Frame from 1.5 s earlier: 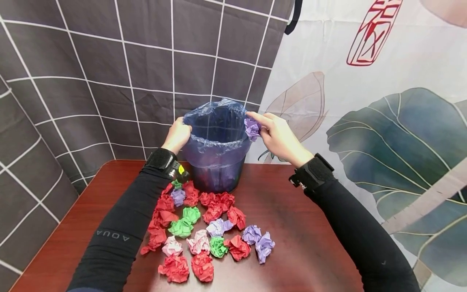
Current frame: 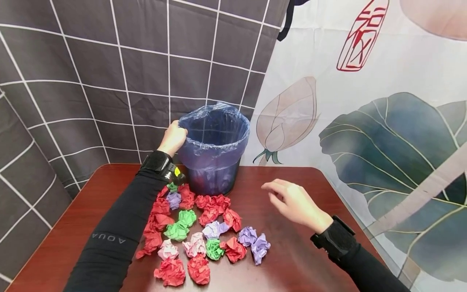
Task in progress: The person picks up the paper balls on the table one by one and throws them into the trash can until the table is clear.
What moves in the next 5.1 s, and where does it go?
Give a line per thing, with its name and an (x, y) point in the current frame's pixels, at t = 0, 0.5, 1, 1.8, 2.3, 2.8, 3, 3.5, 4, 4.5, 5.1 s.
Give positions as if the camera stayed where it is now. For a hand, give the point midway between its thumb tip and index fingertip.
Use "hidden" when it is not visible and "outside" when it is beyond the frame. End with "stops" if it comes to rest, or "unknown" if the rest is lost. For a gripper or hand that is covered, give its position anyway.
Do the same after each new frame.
purple crumpled paper ball: (260, 248) (260, 248) (260, 248) (259, 247) (263, 243) (268, 227) (266, 210) (258, 182) (260, 156) (251, 133) (241, 134)
right hand: (269, 191) (265, 209) (262, 242) (258, 247) (263, 242) (268, 227) (267, 212) (260, 182) (260, 154) (252, 131) (241, 130)

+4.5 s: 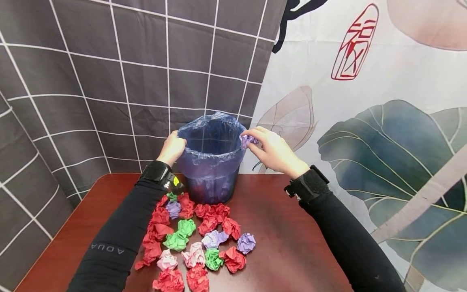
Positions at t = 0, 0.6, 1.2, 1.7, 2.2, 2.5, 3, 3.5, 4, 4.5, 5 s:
purple crumpled paper ball: (247, 141) (237, 142) hidden hidden hidden hidden hidden hidden hidden hidden hidden
purple crumpled paper ball: (246, 243) (246, 243) (246, 243) (246, 243) (246, 243) (246, 243) (246, 243) (246, 246) (249, 248) (251, 241) (251, 220)
right hand: (248, 139) (238, 139) (244, 143) (259, 162) (259, 194) (254, 216) (249, 239) (246, 251) (250, 254) (253, 246) (252, 224)

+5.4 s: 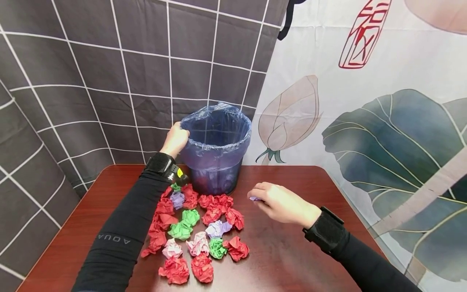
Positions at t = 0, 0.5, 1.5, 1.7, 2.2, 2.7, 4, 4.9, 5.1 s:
purple crumpled paper ball: (254, 199) (252, 173) (238, 132) (236, 134) hidden hidden hidden hidden hidden
right hand: (254, 202) (250, 176) (234, 129) (233, 130) (237, 133) (252, 150) (243, 209) (236, 221) (237, 222)

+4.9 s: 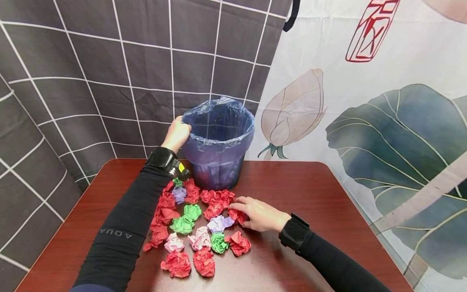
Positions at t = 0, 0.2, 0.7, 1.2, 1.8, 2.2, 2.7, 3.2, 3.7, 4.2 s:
red crumpled paper ball: (238, 216) (239, 216) (242, 219) (249, 213) (257, 180) (259, 150) (251, 124) (245, 123) (241, 129) hidden
right hand: (238, 217) (238, 218) (243, 221) (249, 215) (256, 180) (257, 148) (250, 121) (244, 121) (243, 125) (251, 133)

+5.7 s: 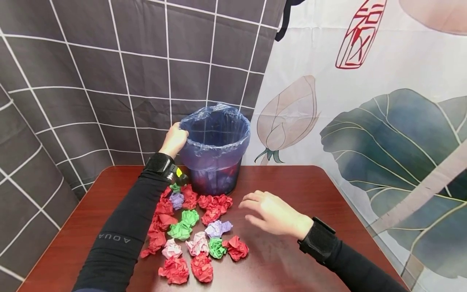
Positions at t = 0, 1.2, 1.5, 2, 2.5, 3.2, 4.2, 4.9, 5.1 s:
red crumpled paper ball: (236, 248) (237, 255) (238, 251) (242, 224) (246, 185) (245, 153) (233, 128) hidden hidden
right hand: (246, 214) (235, 261) (234, 255) (241, 227) (244, 188) (243, 154) (232, 129) (238, 140) (242, 147)

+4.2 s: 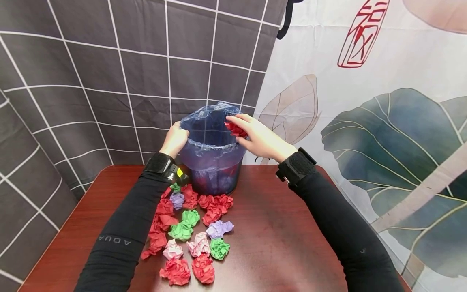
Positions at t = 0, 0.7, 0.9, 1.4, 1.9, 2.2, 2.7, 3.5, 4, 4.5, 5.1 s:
light purple crumpled paper ball: (219, 230) (219, 230) (219, 230) (219, 230) (219, 230) (219, 230) (216, 229) (222, 233) (227, 231) (231, 217) (236, 188)
right hand: (234, 129) (241, 140) (244, 147) (244, 172) (234, 207) (228, 223) (222, 232) (228, 233) (232, 231) (237, 218) (241, 188)

